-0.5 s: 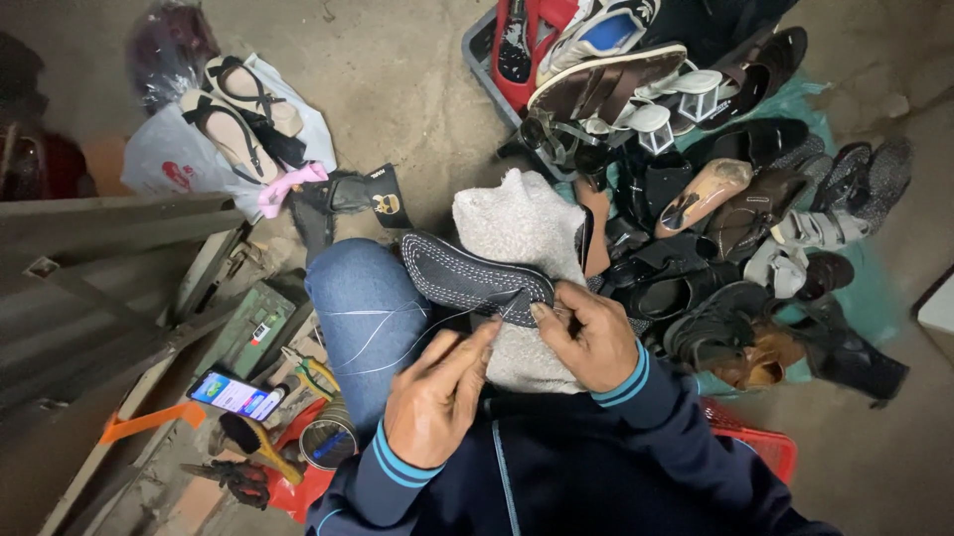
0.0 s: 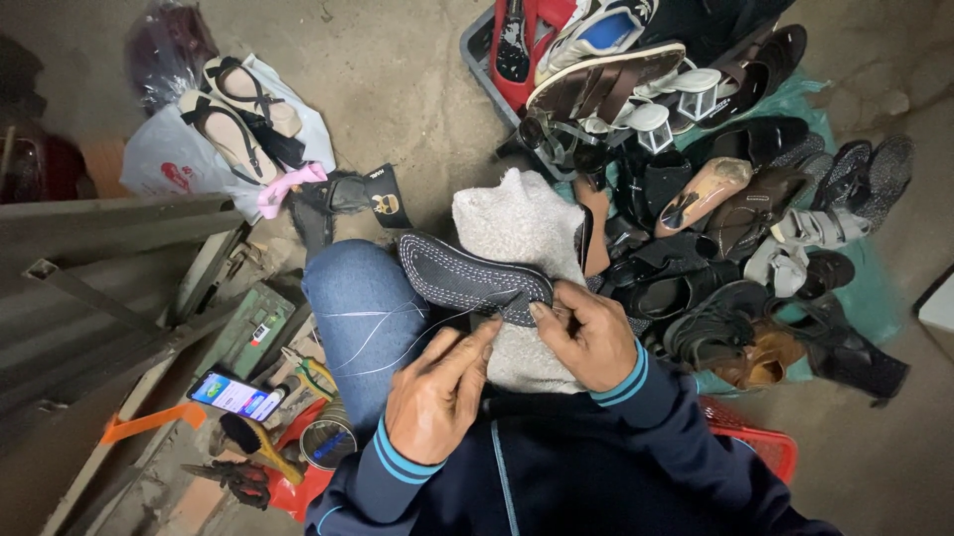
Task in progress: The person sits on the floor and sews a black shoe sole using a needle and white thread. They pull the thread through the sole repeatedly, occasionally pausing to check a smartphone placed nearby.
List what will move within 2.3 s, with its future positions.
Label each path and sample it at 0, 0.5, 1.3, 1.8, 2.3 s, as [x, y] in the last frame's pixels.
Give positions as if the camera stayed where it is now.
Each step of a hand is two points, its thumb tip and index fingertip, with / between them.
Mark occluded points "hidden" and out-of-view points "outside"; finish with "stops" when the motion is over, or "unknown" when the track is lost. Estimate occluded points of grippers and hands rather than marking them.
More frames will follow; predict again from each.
black shoe sole with white stitching: [474, 278] [465, 287] [446, 307] stops
sewing needle with white thread: [505, 305] [469, 320] [459, 318] stops
left hand: [480, 353]/[496, 319] [433, 364]/[460, 332] [414, 353]/[425, 328] [430, 348]/[428, 345] [431, 346]/[427, 343]
right hand: [536, 309]/[563, 326] [499, 324]/[527, 333] [527, 303]/[529, 293] [498, 354]/[490, 357] [475, 337]/[468, 321]

